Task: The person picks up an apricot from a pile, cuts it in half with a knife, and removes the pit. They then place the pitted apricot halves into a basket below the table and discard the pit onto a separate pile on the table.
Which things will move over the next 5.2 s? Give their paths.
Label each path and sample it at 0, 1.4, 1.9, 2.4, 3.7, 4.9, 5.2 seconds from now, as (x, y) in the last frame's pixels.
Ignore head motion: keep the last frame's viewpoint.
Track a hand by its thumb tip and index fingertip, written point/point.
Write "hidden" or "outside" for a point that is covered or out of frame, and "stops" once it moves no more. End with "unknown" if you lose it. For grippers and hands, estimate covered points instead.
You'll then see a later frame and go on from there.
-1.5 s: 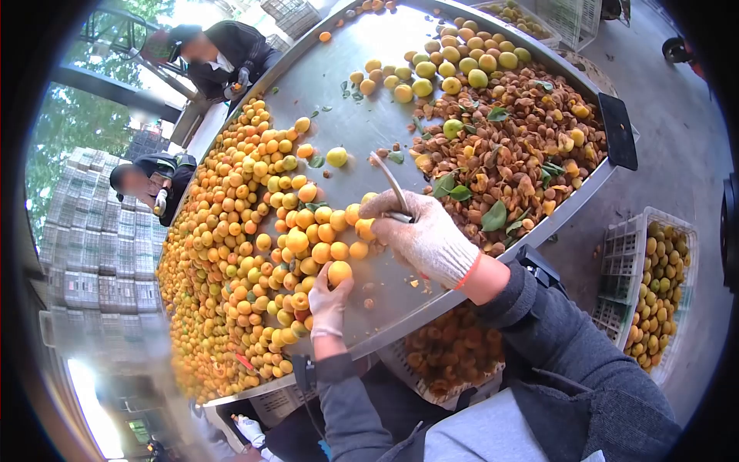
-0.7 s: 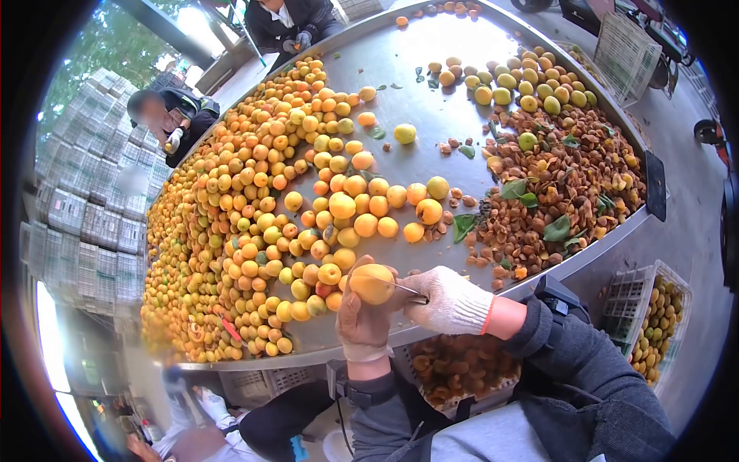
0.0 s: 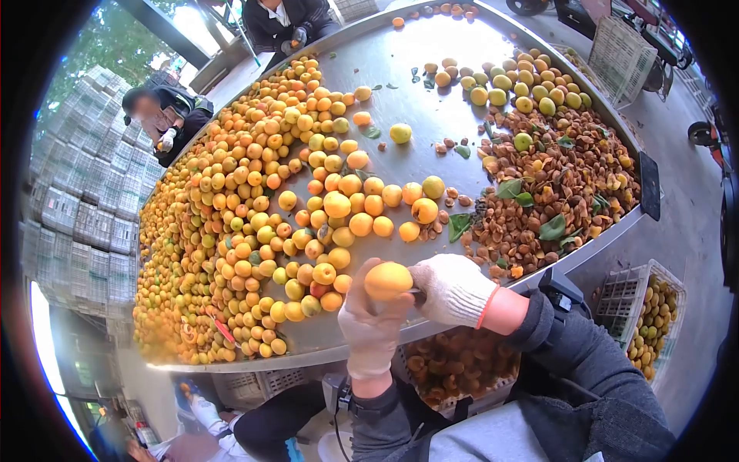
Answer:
curved knife with red handle: (416, 293) (416, 288) (404, 290) (405, 289) (406, 280) (404, 291) (435, 261)
right hand: (417, 296)/(409, 286) (412, 290)/(401, 284) (403, 299)/(396, 288) (405, 300)/(398, 288) (409, 304)/(404, 303) (426, 316)/(414, 318) (417, 279)/(404, 253)

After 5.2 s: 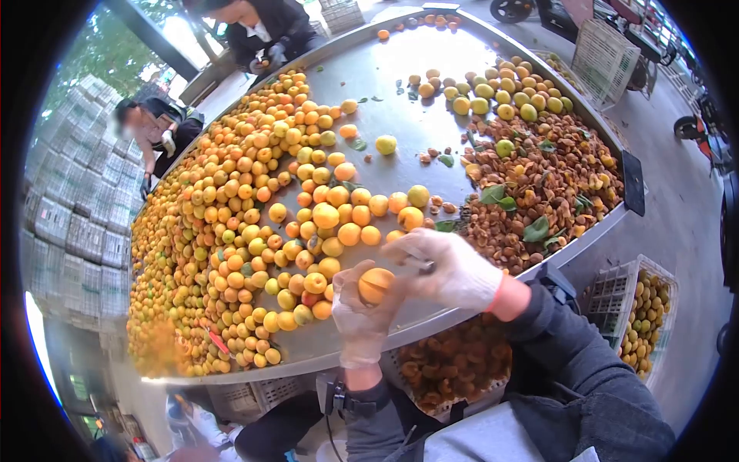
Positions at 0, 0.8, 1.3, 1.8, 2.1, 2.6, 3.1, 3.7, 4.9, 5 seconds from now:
curved knife with red handle: (420, 264) (454, 230) (479, 204) (431, 213) (412, 261) (437, 239) (457, 227) (420, 201) (417, 196) (409, 197)
large yellow apricot: (376, 285) (334, 296) (401, 294) (410, 304) (411, 304) (413, 306) (408, 299) (420, 317) stops
left hand: (395, 287)/(367, 262) (297, 295)/(323, 273) (372, 272)/(398, 274) (389, 281)/(403, 280) (398, 283)/(410, 277) (388, 276)/(407, 276) (381, 275)/(404, 279) (406, 281)/(421, 293) (390, 296)/(419, 284) (414, 297)/(421, 281)
right hand: (403, 282)/(391, 258) (411, 332)/(394, 318) (427, 215)/(416, 198) (395, 251)/(378, 239) (383, 286)/(364, 281) (392, 265)/(380, 256) (400, 256)/(388, 244) (397, 226)/(386, 215) (393, 227)/(381, 215) (386, 233)/(374, 223)

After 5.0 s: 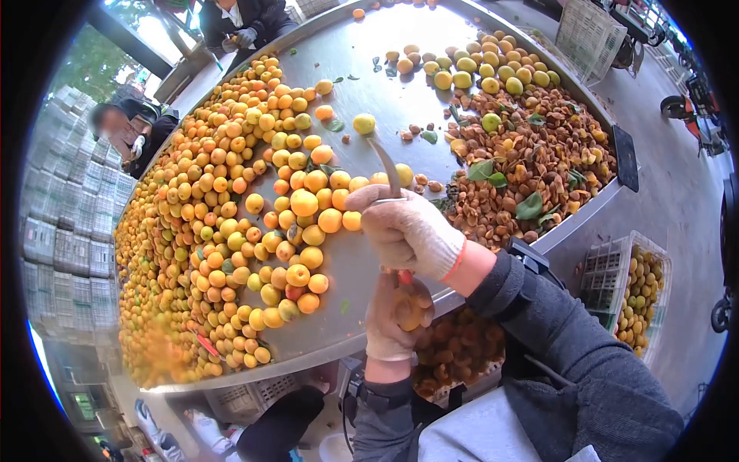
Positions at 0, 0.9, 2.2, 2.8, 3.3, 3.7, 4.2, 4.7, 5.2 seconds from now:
curved knife with red handle: (391, 177) (354, 281) (469, 152) (408, 237) (384, 283) (383, 283) (378, 283) (382, 284) (394, 263)
large yellow apricot: (408, 312) (350, 271) hidden hidden hidden hidden hidden hidden hidden
small orange apricot: (379, 222) (379, 222) (379, 222) (369, 247) (353, 270) (356, 272) (357, 275) (356, 275) (362, 268)
left hand: (403, 286)/(410, 268) (342, 263)/(345, 249) (389, 265)/(385, 242) (372, 259)/(362, 229) (336, 282)/(351, 253) (357, 277)/(345, 257) (366, 284)/(353, 262) (372, 284)/(347, 256) (377, 275)/(348, 254)
right hand: (368, 218)/(354, 208) (369, 291)/(366, 272) (450, 167)/(439, 164) (415, 252)/(407, 253) (386, 289)/(372, 280) (385, 289)/(376, 284) (379, 286)/(363, 276) (380, 284)/(364, 278) (382, 286)/(375, 281)

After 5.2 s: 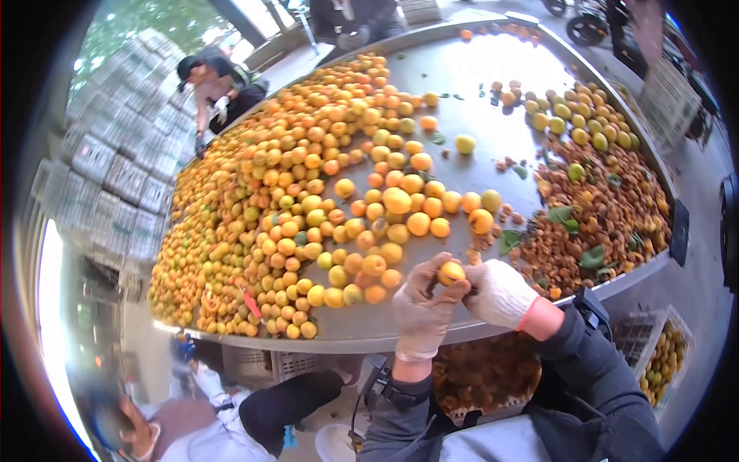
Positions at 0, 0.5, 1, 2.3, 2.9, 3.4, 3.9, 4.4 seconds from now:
curved knife with red handle: (480, 275) (500, 256) (486, 265) (497, 361) (533, 292) (511, 313) (584, 211) (553, 183)
small orange apricot: (450, 273) (451, 275) (461, 277) hidden hidden (449, 288) (450, 280) (451, 273)
left hand: (463, 282)/(440, 257) (457, 283)/(439, 253) (472, 286)/(459, 253) (487, 391)/(487, 364) (527, 312)/(529, 290) (419, 276)/(445, 265) (450, 274)/(455, 266) (433, 259)/(459, 251)
right hand: (461, 293)/(455, 288) (484, 276)/(476, 265) (466, 275)/(458, 265) (486, 377)/(477, 365) (514, 303)/(504, 301) (513, 343)/(501, 336) (584, 184)/(565, 176) (514, 193)/(501, 182)

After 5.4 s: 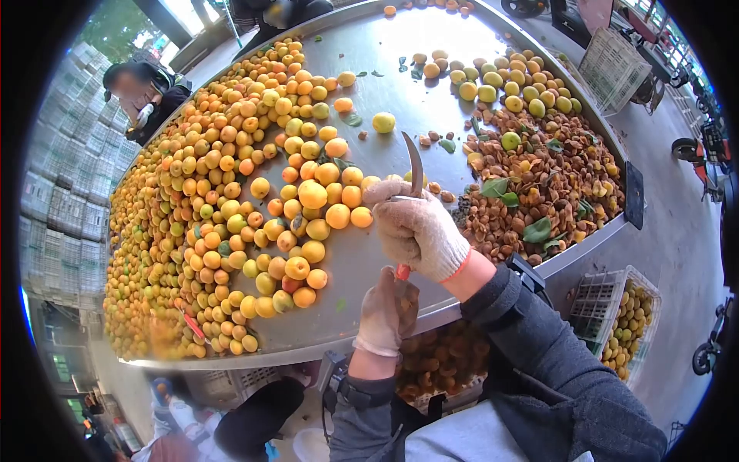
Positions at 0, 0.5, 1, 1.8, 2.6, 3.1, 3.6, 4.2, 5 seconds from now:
curved knife with red handle: (416, 176) (431, 188) (428, 203) (521, 153) (430, 228) (402, 268) (385, 274) (395, 248) (382, 263)
small orange apricot: (405, 303) (382, 289) (360, 276) (471, 342) hidden hidden hidden hidden hidden
orange apricot with dark blemish: (406, 205) (406, 205) (406, 205) (406, 205) (400, 236) (338, 258) (352, 262) (369, 261) (354, 279)
left hand: (406, 291)/(398, 275) (408, 283)/(398, 262) (332, 259)/(357, 246) (429, 281)/(428, 261) (404, 255)/(384, 214) (322, 270)/(334, 242) (350, 273)/(349, 246) (383, 277)/(366, 247) (366, 287)/(340, 262)
right hand: (385, 206)/(373, 195) (386, 227)/(370, 212) (390, 239)/(380, 220) (497, 164)/(483, 156) (424, 243)/(413, 229) (393, 284)/(383, 282) (387, 287)/(378, 283) (399, 274)/(389, 274) (383, 264)/(372, 252)

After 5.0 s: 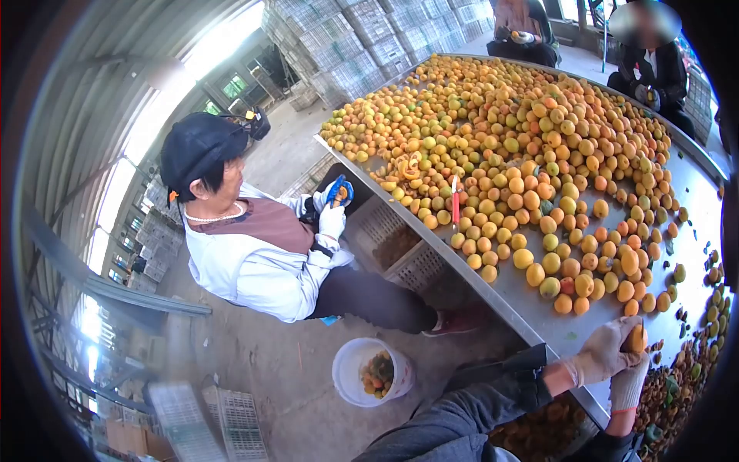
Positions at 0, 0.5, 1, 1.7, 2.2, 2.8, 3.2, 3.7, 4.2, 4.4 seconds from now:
curved knife with red handle: (631, 348) (625, 347) (665, 344) hidden (684, 354) (654, 350) (688, 345) (686, 345) (632, 351) (629, 349)
orange apricot with dark blemish: (634, 340) (645, 338) (656, 344) (641, 367) (636, 370) (638, 340) hidden hidden hidden hidden
round orange apricot: (630, 307) (630, 307) (630, 307) (630, 307) (630, 307) (630, 307) (630, 307) (645, 320) (637, 321) (636, 321)
left hand: (638, 351)/(639, 323) (635, 360)/(645, 327) (637, 353)/(645, 323) (642, 345)/(638, 357) (641, 347)/(638, 358) (634, 322)/(633, 322) (638, 326)/(636, 320) (647, 323)/(651, 306) (636, 326)/(642, 308) (636, 329)/(641, 308)
right hand: (619, 348)/(622, 334) (612, 362)/(609, 358) (651, 354)/(656, 332) (685, 357)/(691, 345) (675, 339)/(680, 331) (649, 346)/(654, 340) (679, 348)/(680, 342) (675, 354)/(675, 345) (628, 359)/(628, 348) (625, 358)/(625, 347)

